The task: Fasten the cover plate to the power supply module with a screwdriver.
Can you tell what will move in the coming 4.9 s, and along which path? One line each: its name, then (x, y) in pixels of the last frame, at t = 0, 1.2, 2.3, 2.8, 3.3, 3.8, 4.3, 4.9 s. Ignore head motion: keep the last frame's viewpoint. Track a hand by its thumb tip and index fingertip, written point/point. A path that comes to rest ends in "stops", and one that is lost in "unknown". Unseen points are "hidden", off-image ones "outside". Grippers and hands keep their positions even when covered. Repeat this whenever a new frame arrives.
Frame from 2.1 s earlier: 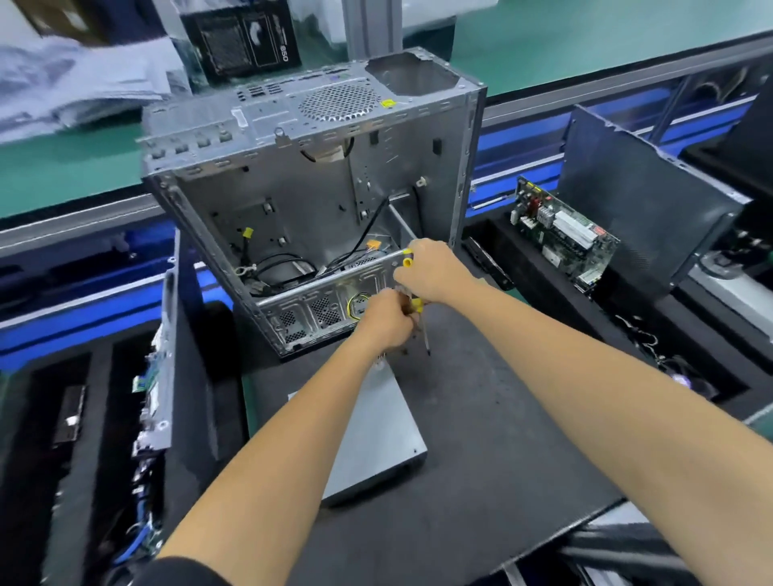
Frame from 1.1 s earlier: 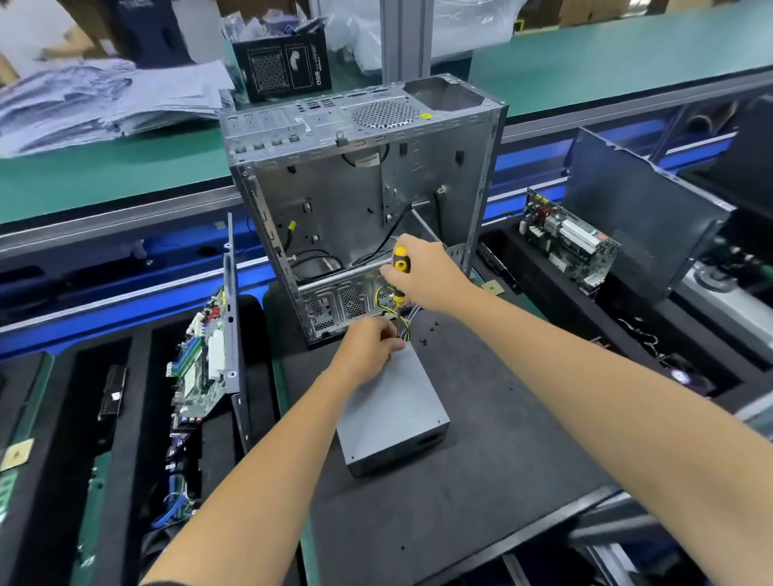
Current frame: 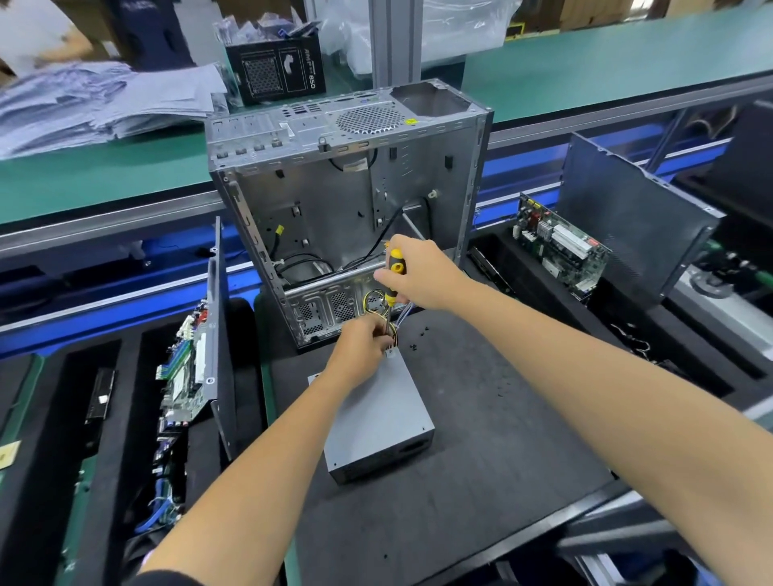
yellow and black screwdriver: (391, 296) (390, 302) (392, 305) (391, 313) (390, 315) stops
right hand: (379, 267)/(395, 266) (375, 275)/(390, 273) (375, 280)/(392, 276) (370, 299)/(384, 290) (371, 306)/(379, 296) (380, 304)/(380, 302) (369, 294)/(392, 294) (383, 301)/(379, 301)

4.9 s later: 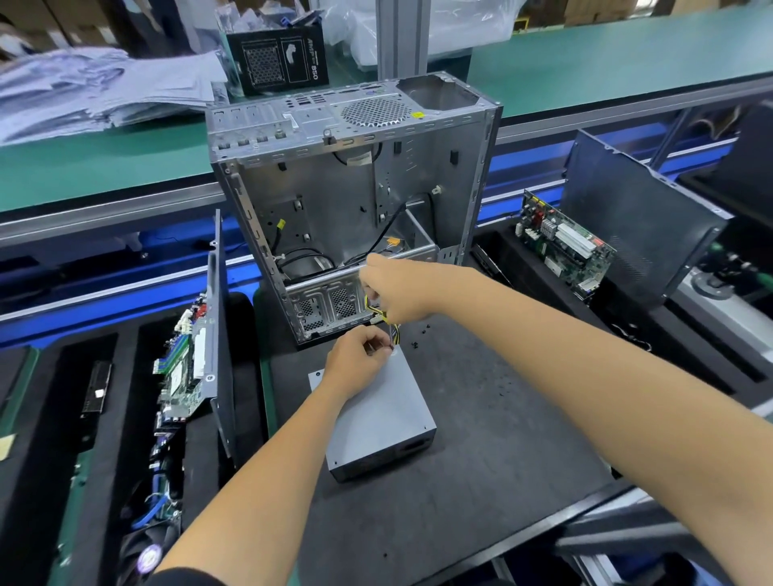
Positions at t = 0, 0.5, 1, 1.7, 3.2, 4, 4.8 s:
right hand: (387, 298)/(382, 299) (388, 300)/(381, 300) (392, 296)/(389, 298) (371, 297)/(380, 293) (386, 301)/(380, 299) (392, 299)/(386, 297) (397, 293)/(399, 294)

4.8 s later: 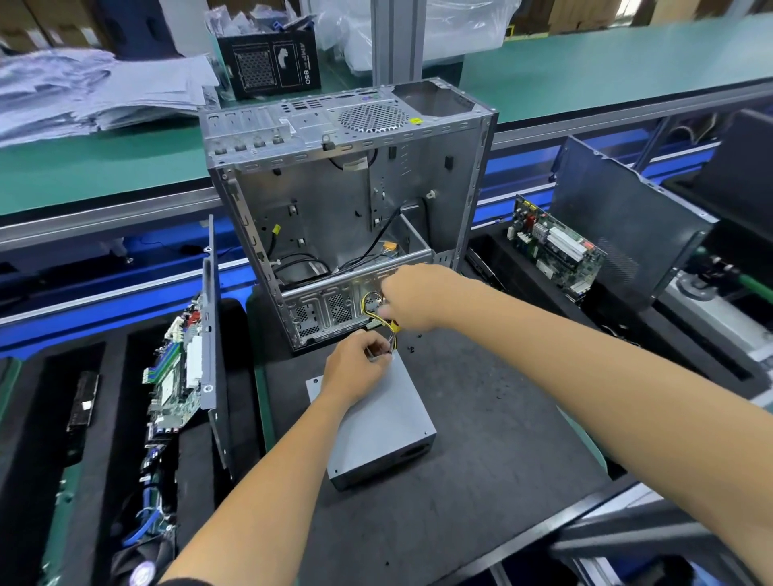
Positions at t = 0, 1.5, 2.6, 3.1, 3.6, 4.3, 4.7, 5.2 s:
left hand: (390, 355)/(392, 348) (390, 354)/(389, 353) (389, 354)/(388, 353) (389, 354)/(388, 351) (388, 353)/(387, 352) (388, 354)/(388, 353) (388, 354)/(388, 352) (374, 354)/(387, 354)
right hand: (395, 299)/(398, 299) (391, 303)/(387, 305) (380, 294)/(396, 300) (384, 301)/(389, 297) (400, 301)/(395, 297) (377, 292)/(402, 295) (388, 292)/(387, 301) (373, 292)/(384, 299)

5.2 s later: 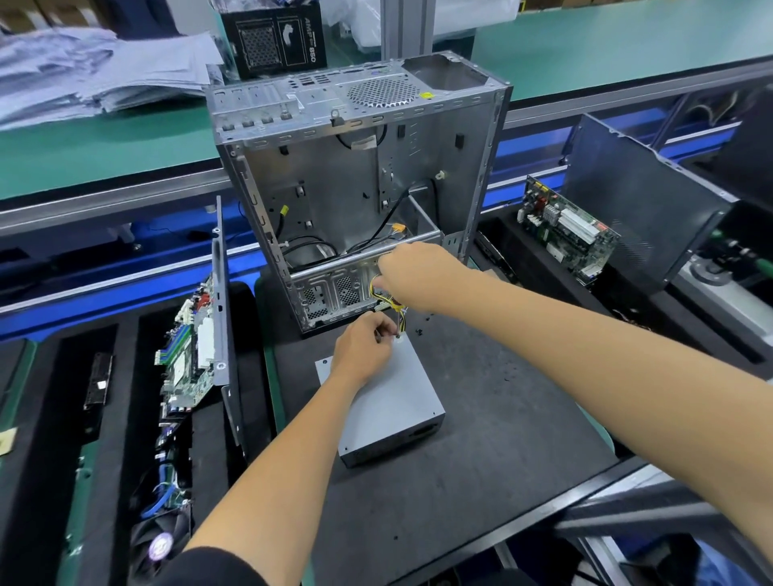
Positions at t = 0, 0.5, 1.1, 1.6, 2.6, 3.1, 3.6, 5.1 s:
yellow and black screwdriver: (397, 307) (401, 305) (432, 290) (456, 308) (463, 317) (417, 305) (353, 333) (331, 413)
small black screw: hidden hidden hidden hidden hidden hidden (363, 378) (346, 450)
left hand: (382, 336)/(396, 335) (398, 334)/(396, 334) (398, 337)/(405, 334) (425, 312)/(429, 311) (432, 323)/(436, 318) (393, 308)/(399, 319) (354, 373)/(359, 379) (357, 447)/(337, 447)
right hand: (382, 273)/(393, 280) (381, 273)/(411, 279) (415, 272)/(433, 265) (439, 284)/(461, 284) (446, 293)/(465, 293) (398, 274)/(420, 274) (329, 302)/(352, 306) (303, 397)/(321, 384)

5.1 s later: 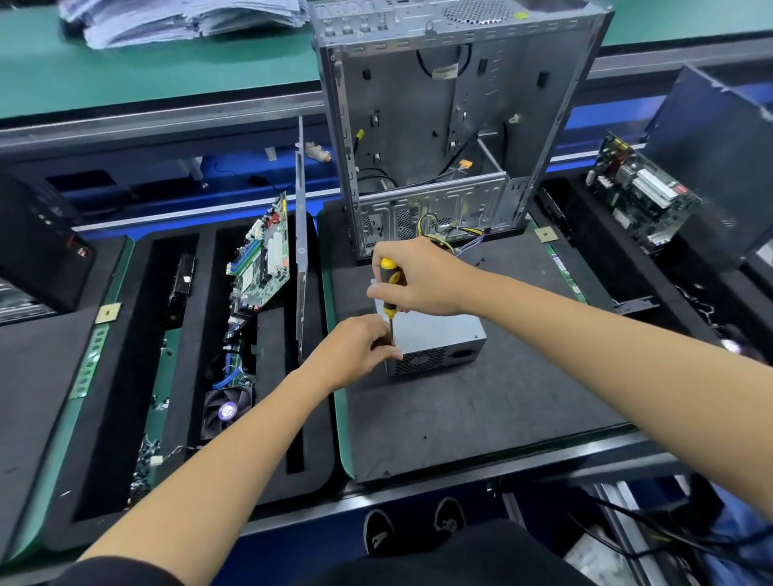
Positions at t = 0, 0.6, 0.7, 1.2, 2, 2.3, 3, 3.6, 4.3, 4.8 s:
yellow and black screwdriver: (390, 304) (388, 316) (388, 318) (390, 319) stops
right hand: (368, 285)/(384, 280) (368, 313)/(381, 304) (361, 312)/(380, 298) (363, 289)/(387, 286) (374, 302)/(384, 297) (393, 306)/(383, 297) (361, 295)/(386, 293) (380, 303)/(388, 289) (377, 296)/(391, 291) (365, 298)/(394, 287)

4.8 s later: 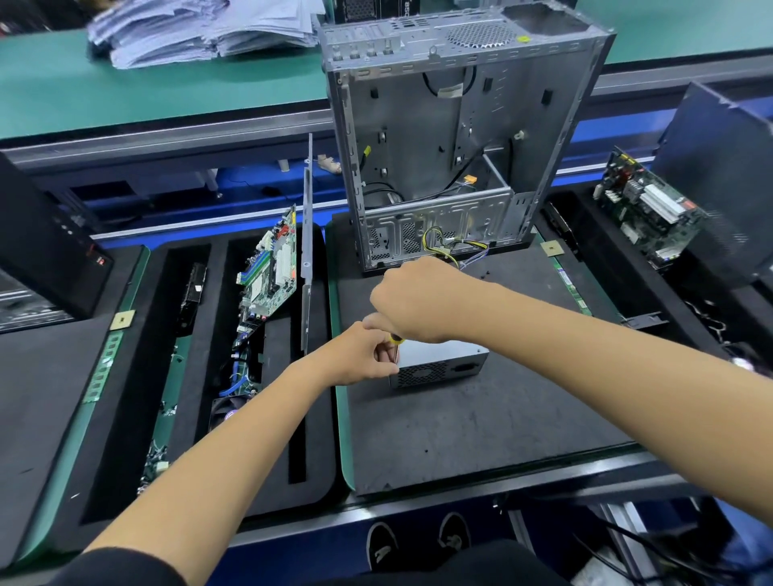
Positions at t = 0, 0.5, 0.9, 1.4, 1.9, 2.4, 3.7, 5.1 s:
yellow and black screwdriver: (395, 336) (392, 334) (391, 336) (391, 331) (391, 327) (470, 236) (512, 243) (490, 268)
left hand: (395, 366)/(392, 363) (394, 364)/(384, 364) (393, 366)/(387, 363) (393, 365)/(384, 362) (399, 363)/(389, 359) (463, 292)/(458, 290) (487, 270)/(492, 278) (483, 320)/(465, 325)
right hand: (367, 311)/(395, 302) (364, 305)/(388, 299) (364, 306)/(389, 304) (377, 310)/(386, 305) (369, 320)/(388, 310) (460, 203)/(480, 210) (504, 219)/(518, 223) (483, 237)/(509, 242)

